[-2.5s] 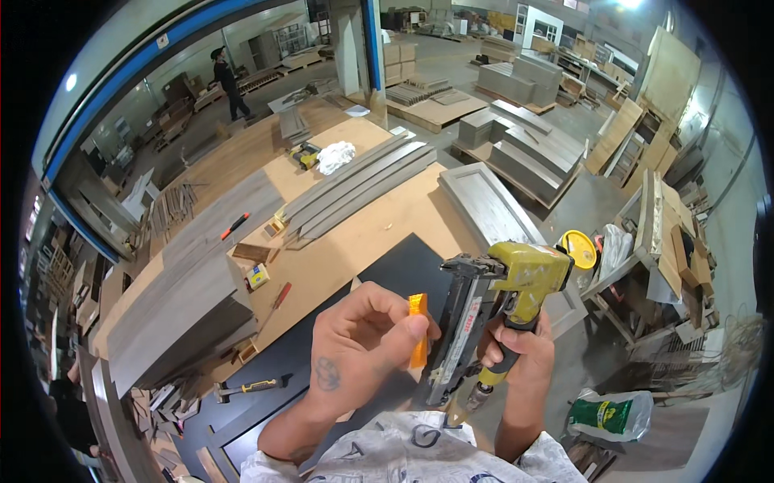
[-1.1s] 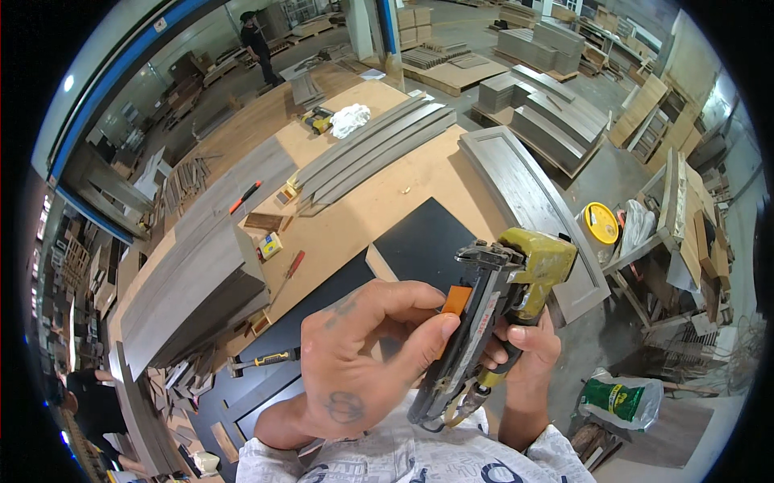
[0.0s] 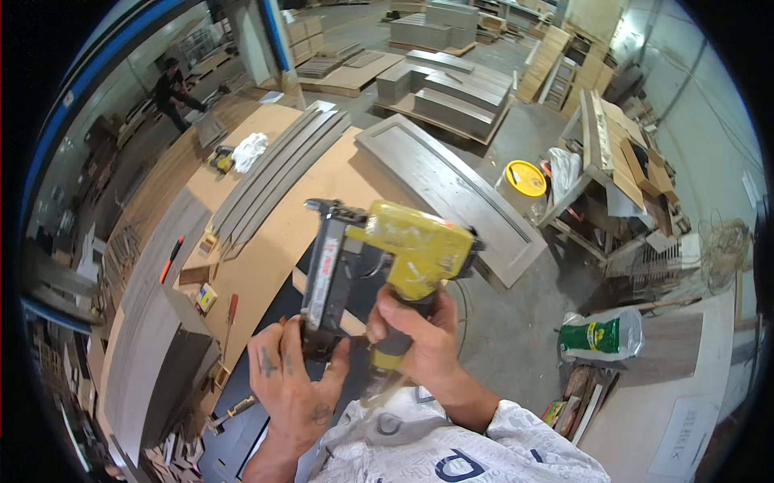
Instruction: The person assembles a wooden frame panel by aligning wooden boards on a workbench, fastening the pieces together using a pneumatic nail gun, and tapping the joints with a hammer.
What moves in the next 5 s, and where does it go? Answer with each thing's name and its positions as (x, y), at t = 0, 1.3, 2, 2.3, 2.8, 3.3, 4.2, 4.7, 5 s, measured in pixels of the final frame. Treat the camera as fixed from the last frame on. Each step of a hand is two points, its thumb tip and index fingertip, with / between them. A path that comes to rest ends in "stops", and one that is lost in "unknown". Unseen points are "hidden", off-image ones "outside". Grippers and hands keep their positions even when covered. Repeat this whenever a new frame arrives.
yellow pneumatic nail gun: (393, 260) (412, 298) (385, 282) (360, 293) (366, 242) stops
short mitred wood piece: hidden hidden (297, 397) (314, 388) (329, 379) (278, 335) (262, 330) stops
long mitred wood strip: (348, 321) (348, 321) (348, 321) (348, 321) (348, 321) (315, 309) (338, 286) (307, 283) (307, 283)
grey wooden door panel: (453, 187) (453, 187) (453, 187) (453, 187) (453, 187) (453, 187) (457, 192) (476, 237) (458, 261)
left hand: (340, 350)/(295, 323) (328, 326)/(327, 326) (219, 326)/(260, 287) (223, 362)/(241, 317) (335, 386)/(313, 375) (294, 347)/(274, 342) (406, 292)/(405, 288) (439, 235)/(438, 240) (447, 271)/(438, 268)
right hand: (385, 305)/(393, 283) (420, 332)/(403, 302) (404, 291)/(393, 288) (367, 307)/(362, 305) (369, 239)/(372, 237) (384, 361)/(379, 332) (514, 267)/(533, 273) (535, 335)/(553, 329) (559, 342)/(553, 342)

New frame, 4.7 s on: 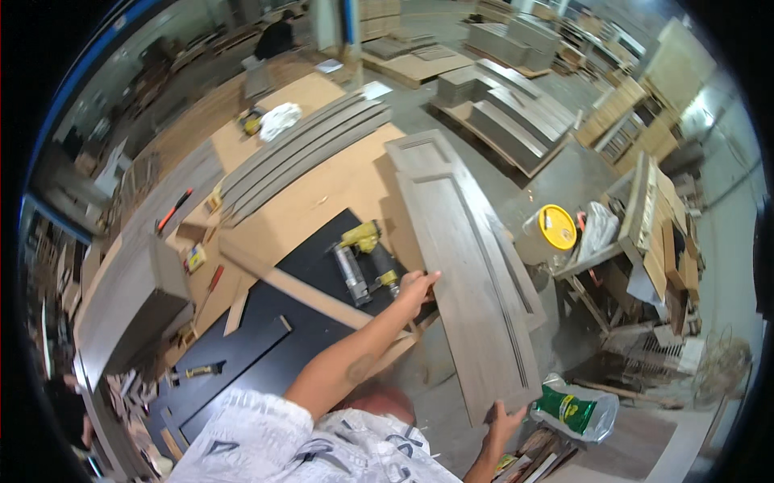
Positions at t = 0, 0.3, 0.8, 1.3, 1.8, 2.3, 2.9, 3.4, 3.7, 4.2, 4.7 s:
yellow pneumatic nail gun: (363, 256) (363, 256) (363, 256) (363, 256) (363, 256) (363, 256) (375, 253) (329, 321) (319, 318) (311, 317) (300, 321)
grey wooden door panel: (472, 290) (447, 307) (281, 411) (276, 405) (277, 397) (291, 405) (310, 418) (330, 442) stops
left hand: (437, 272)/(435, 275) (430, 315)/(424, 307) (286, 455)/(287, 444) (187, 474)/(190, 470) (185, 429)/(192, 433) (200, 450)/(196, 455) (283, 386)/(267, 373) (317, 363)/(306, 339) (319, 363)/(310, 340) stops
right hand: (499, 403)/(521, 401) (521, 416)/(517, 412) (413, 341)/(419, 331) (368, 338)/(363, 342) (353, 346)/(374, 357) (332, 349)/(342, 330) (394, 265)/(400, 243) (354, 343)/(361, 334) (346, 341)/(350, 331) (333, 332)/(345, 322) (322, 333)/(333, 326)

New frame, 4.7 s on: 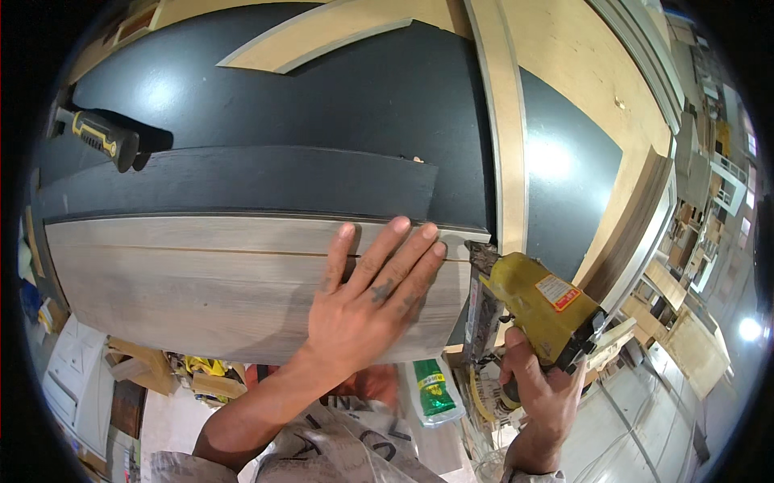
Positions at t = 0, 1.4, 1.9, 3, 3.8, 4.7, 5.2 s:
yellow pneumatic nail gun: (533, 309) (362, 315) (107, 279) (43, 263) hidden hidden hidden
left hand: (407, 290)/(439, 248) (176, 304)/(164, 265) (135, 301)/(119, 273) (122, 331)/(136, 325) (136, 324)/(143, 325) (138, 325)/(147, 327) (132, 320)/(139, 318)
right hand: (513, 336)/(519, 319) (422, 338)/(442, 319) (216, 333)/(242, 293) (78, 278)/(91, 269) (40, 250)/(47, 228) unknown

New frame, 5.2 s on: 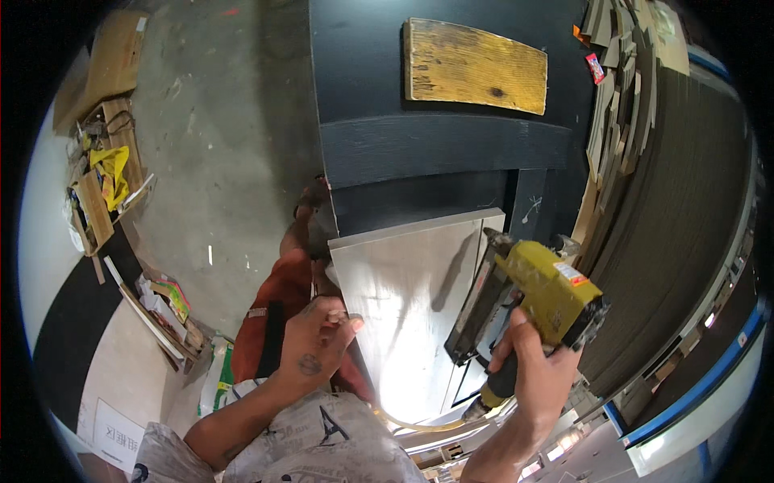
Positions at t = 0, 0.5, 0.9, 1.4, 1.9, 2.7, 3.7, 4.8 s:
yellow pneumatic nail gun: (532, 296) (486, 307) (472, 314) (431, 319) (434, 333) (453, 385) (348, 387) (357, 424)
left hand: (355, 323)/(344, 315) (359, 324)/(348, 316) (360, 322)/(350, 312) (375, 324)/(359, 308) (372, 321)/(358, 305) (370, 304)/(336, 246) (336, 300)/(403, 295) (358, 364)/(399, 362)
right hand: (516, 307)/(518, 302) (457, 332)/(466, 322) (441, 340)/(452, 325) (400, 354)/(412, 342) (397, 367)/(412, 344) (428, 398)/(433, 394) (309, 409)/(357, 383) (336, 425)/(344, 423)

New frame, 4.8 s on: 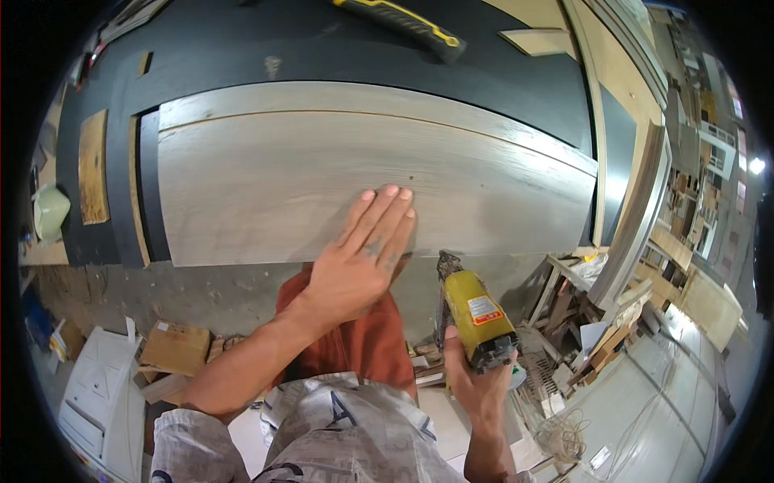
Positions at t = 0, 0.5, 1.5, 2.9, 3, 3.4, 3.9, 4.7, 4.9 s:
yellow pneumatic nail gun: (474, 314) (468, 304) (573, 293) (546, 300) (531, 301) (591, 289) (585, 292) (587, 287) (596, 281)
left hand: (395, 261)/(409, 213) (387, 262)/(409, 212) (508, 257)/(535, 217) (449, 259)/(436, 188) (452, 263)/(444, 189) (537, 189)/(537, 144) (537, 184)/(532, 140) stops
right hand: (446, 339)/(456, 329) (439, 335)/(454, 316) (552, 313)/(560, 301) (528, 332)/(545, 305) (521, 340)/(529, 306) (574, 301)/(577, 299) (571, 304)/(571, 303) (573, 303)/(572, 299) (584, 298)/(581, 292)

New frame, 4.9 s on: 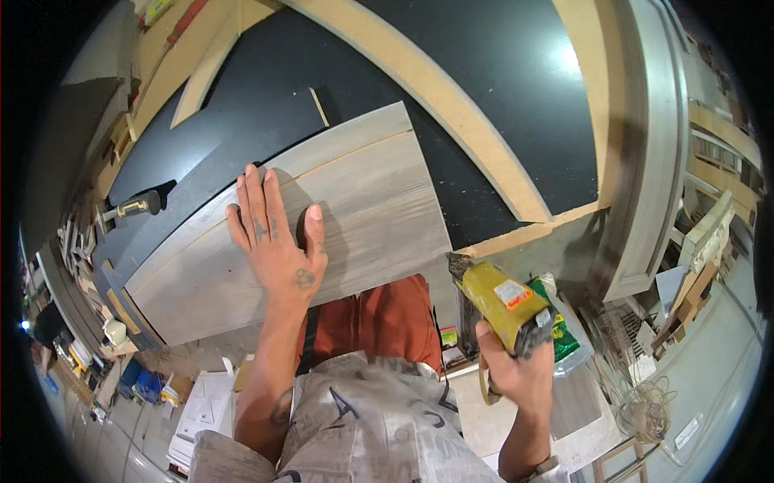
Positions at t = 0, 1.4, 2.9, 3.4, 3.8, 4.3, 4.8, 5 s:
yellow pneumatic nail gun: (501, 305) (567, 106) (505, 265) (483, 275) (484, 274) (565, 92) (529, 109) (529, 109)
grey wooden door panel: (296, 229) (266, 224) (294, 230) (298, 234) (299, 233) (292, 226) (271, 251) (245, 276)
left hand: (313, 209)/(273, 173) (174, 319)/(167, 322) (177, 320)/(173, 329) (175, 322)/(173, 332) (174, 322)/(174, 330) (179, 317)/(176, 324) (175, 341)/(177, 338) (142, 364)/(143, 356)
right hand: (480, 335)/(485, 321) (416, 207)/(451, 171) (499, 243)/(499, 216) (481, 252)/(484, 233) (481, 252)/(489, 222) (550, 102)/(578, 79) (431, 259)/(467, 212) (489, 244)/(522, 194)

